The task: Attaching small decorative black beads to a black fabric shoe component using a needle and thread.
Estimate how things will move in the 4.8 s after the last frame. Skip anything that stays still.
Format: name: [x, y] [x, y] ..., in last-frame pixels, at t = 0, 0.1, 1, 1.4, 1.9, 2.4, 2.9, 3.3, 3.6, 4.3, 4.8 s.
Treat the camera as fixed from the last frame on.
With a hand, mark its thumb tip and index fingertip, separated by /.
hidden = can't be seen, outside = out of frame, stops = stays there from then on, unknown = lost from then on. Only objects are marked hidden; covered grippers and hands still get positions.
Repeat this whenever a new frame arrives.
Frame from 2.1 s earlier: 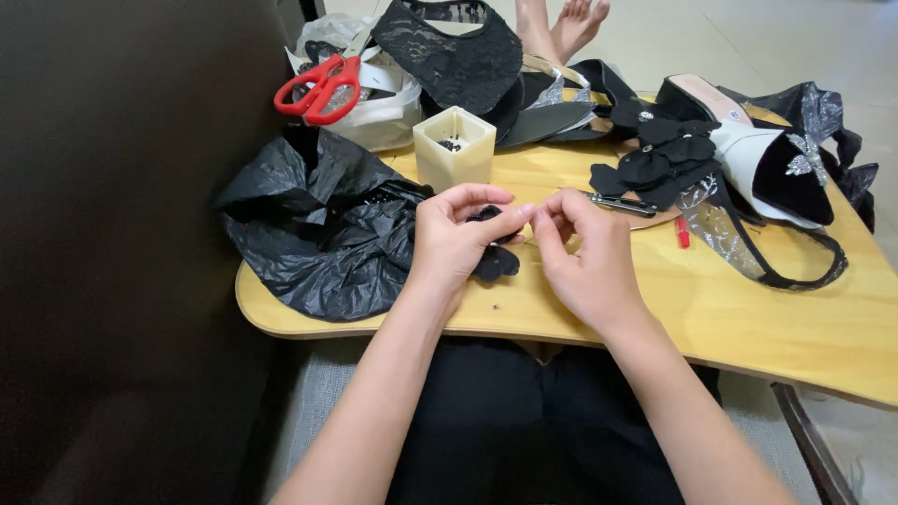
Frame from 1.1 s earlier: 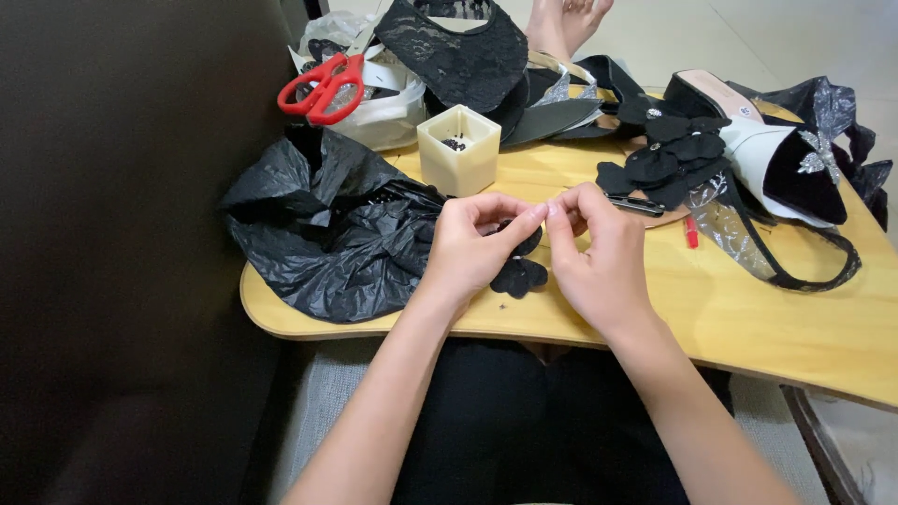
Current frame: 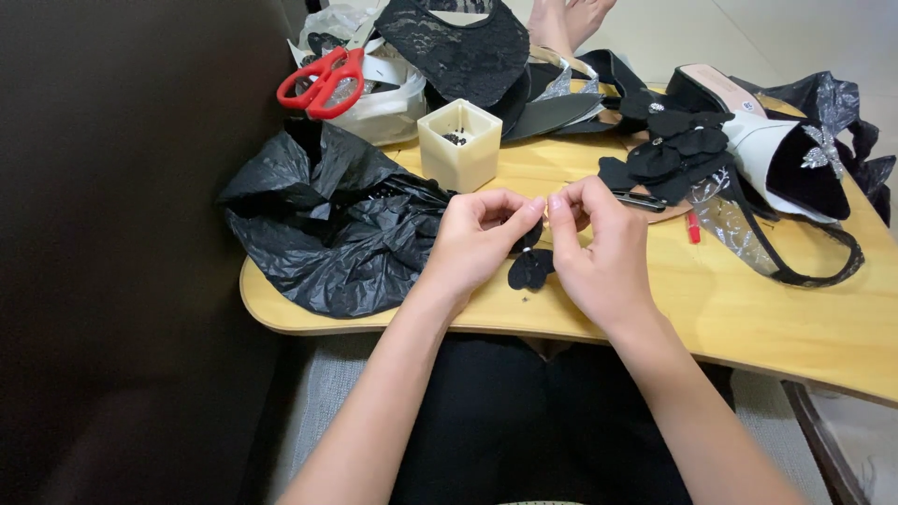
black fabric petal piece: [529, 254] [529, 254] [514, 250] [498, 237] [461, 220] [438, 213] [442, 213] [449, 215] [469, 213] [491, 252] [488, 261]
sewing needle with black thread: [549, 198] [549, 198] [558, 192] [561, 188] [572, 184] [572, 209] [606, 165] [629, 156] [651, 152] [693, 152] [698, 149]
left hand: [542, 209]/[545, 213] [542, 210]/[544, 213] [540, 202]/[537, 207] [517, 178]/[518, 197] [460, 155]/[474, 177] [434, 147]/[451, 165] [439, 149]/[454, 167] [445, 149]/[460, 169] [469, 156]/[481, 176] [521, 201]/[513, 225] [524, 221]/[522, 224]
right hand: [559, 194]/[553, 215] [559, 194]/[554, 214] [563, 193]/[557, 213] [561, 193]/[556, 227] [578, 185]/[577, 235] [568, 206]/[602, 261] [601, 166]/[582, 194] [627, 154]/[622, 171] [646, 155]/[650, 160] [692, 147]/[683, 163] [695, 146]/[684, 161]

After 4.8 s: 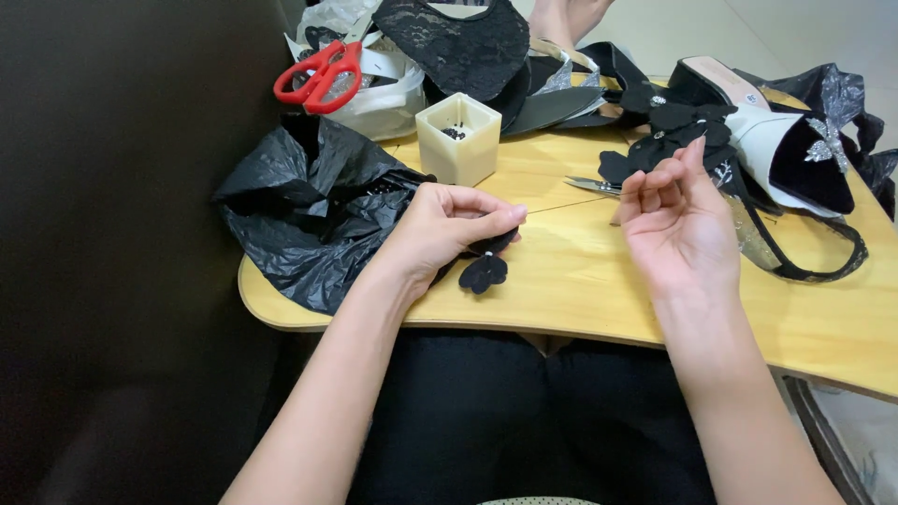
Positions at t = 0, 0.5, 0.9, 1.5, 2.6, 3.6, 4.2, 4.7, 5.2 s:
black fabric petal piece: [487, 257] [489, 253] [490, 249] [504, 249] [506, 257] stops
cream square bead container: [457, 137] [457, 137] [457, 137] [457, 137] [462, 132] [508, 136] [517, 148] stops
sewing needle with black thread: [700, 142] [703, 140] [706, 140] [701, 144] [671, 141] [605, 161] [533, 150] stops
left hand: [523, 216]/[521, 219] [522, 212]/[516, 217] [525, 210]/[516, 214] [474, 162]/[509, 201] [496, 166]/[419, 117] [530, 178]/[475, 114] [534, 186]/[498, 123] [542, 182]/[501, 126] [539, 178]/[505, 124]
right hand: [698, 139]/[686, 155] [702, 137]/[689, 155] [703, 138]/[688, 154] [700, 141]/[679, 159] [672, 145]/[658, 159] [603, 170]/[608, 161] [543, 163]/[540, 147] [544, 157]/[537, 144] [541, 154]/[536, 138]

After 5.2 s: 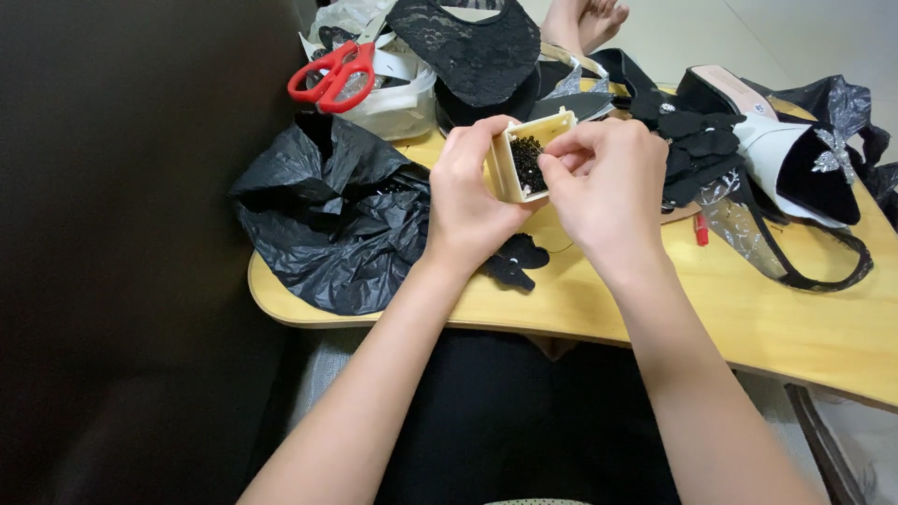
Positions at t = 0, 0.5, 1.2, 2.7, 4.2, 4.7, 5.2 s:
cream square bead container: [530, 157] [529, 153] [534, 155] [535, 159] [478, 127] [483, 142] [484, 132]
sewing needle with black thread: [539, 156] [548, 151] [546, 167] [536, 166] [588, 125] [579, 135] [575, 154]
left hand: [549, 182]/[517, 128] [542, 184]/[509, 126] [555, 183]/[515, 127] [549, 182]/[519, 129] [508, 157]/[451, 118] [502, 175]/[456, 117] [572, 144]/[573, 141]
right hand: [552, 159]/[547, 143] [560, 155]/[552, 119] [562, 170]/[555, 155] [549, 170]/[542, 153] [596, 128]/[588, 124] [583, 135]/[581, 131] [568, 158]/[575, 153]

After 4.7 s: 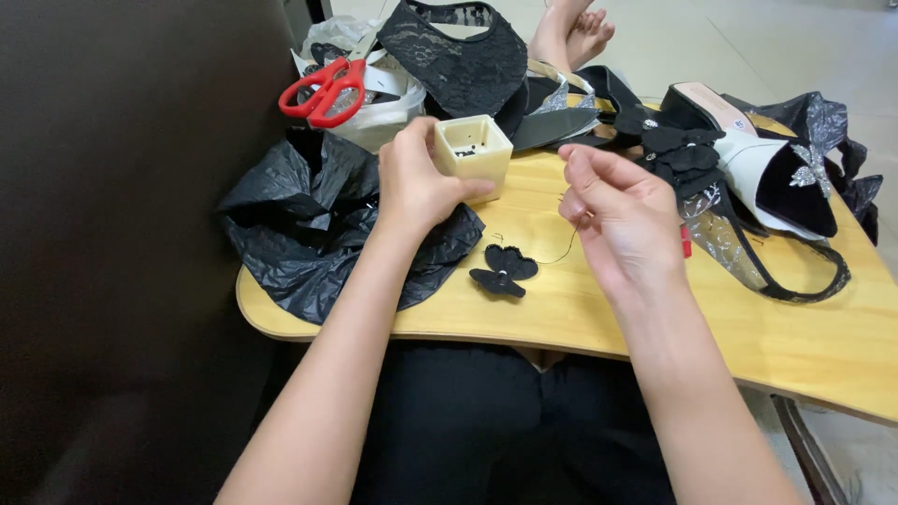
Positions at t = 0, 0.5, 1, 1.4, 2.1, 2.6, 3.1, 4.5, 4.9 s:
sewing needle with black thread: [563, 150] [560, 168] [544, 182] [541, 184] [540, 186] stops
left hand: [490, 188]/[445, 132] [556, 159]/[557, 156] [538, 167]/[543, 171] [536, 166]/[538, 172] [537, 165]/[539, 168] [539, 163]/[540, 170] [545, 167]/[544, 173] stops
right hand: [566, 151]/[565, 146] [553, 172]/[560, 167] [542, 190]/[551, 185] [537, 192]/[545, 185] [537, 195]/[544, 183] [535, 194]/[542, 183] [548, 200]/[544, 186] [553, 194]/[535, 195] [548, 200]/[535, 193]

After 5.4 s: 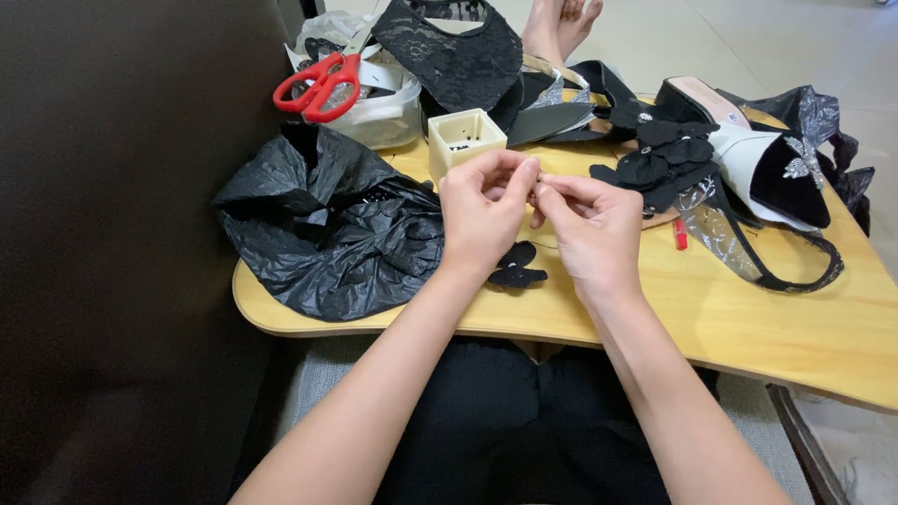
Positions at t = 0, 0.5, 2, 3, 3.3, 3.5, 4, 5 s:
black fabric petal piece: [516, 267] [516, 267] hidden [515, 280] [527, 266] [534, 249] [551, 249] [563, 240]
sewing needle with black thread: [539, 180] [516, 170] [544, 173] [552, 217] [550, 213] [551, 212] [557, 204] [568, 192]
left hand: [531, 161]/[537, 166] [511, 140]/[522, 147] [536, 218]/[536, 216] [527, 218]/[530, 233] [528, 243]/[534, 227] [528, 227]/[534, 213] [539, 225]/[544, 213] [558, 195]/[563, 196]
right hand: [540, 188]/[531, 176] [515, 194]/[531, 175] [540, 179]/[521, 178] [553, 223]/[545, 230] [559, 210]/[550, 214] [558, 214]/[552, 214] [559, 214]/[558, 208] [564, 194]/[573, 184]

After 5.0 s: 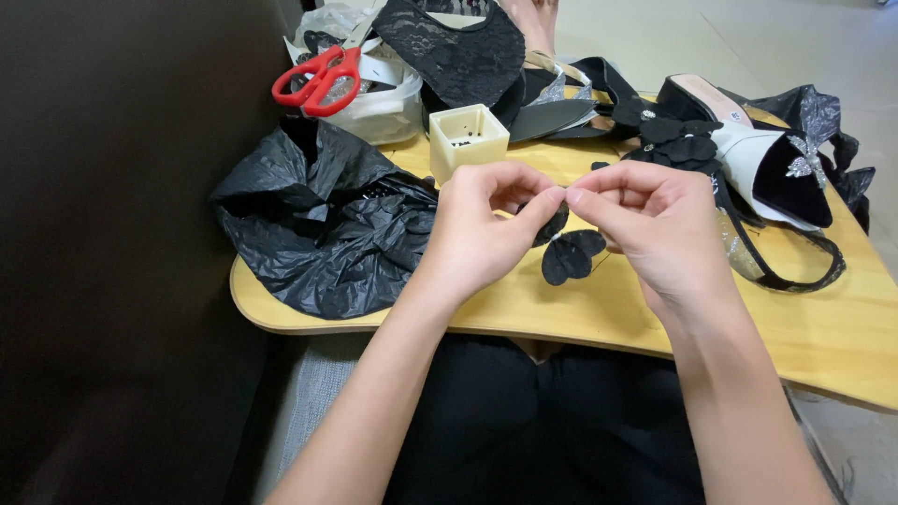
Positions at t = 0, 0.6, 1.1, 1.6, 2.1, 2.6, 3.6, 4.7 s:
black fabric petal piece: [561, 238] [473, 201] [479, 208] [520, 197] stops
sewing needle with black thread: [567, 191] [610, 181] [672, 133] [541, 182] [543, 179] [543, 181] [542, 182] [540, 172]
left hand: [556, 194]/[561, 195] [465, 158]/[467, 165] [472, 166]/[477, 174] [515, 166]/[518, 170] [522, 167]/[525, 171] [526, 169]/[528, 173] [527, 172]/[529, 176] [526, 160]/[526, 162]
right hand: [563, 192]/[572, 182] [617, 182]/[609, 189] [673, 132]/[668, 142] [550, 177]/[540, 200] [550, 186]/[543, 204] [550, 188]/[543, 206] [552, 190]/[545, 207] [544, 178]/[533, 189]

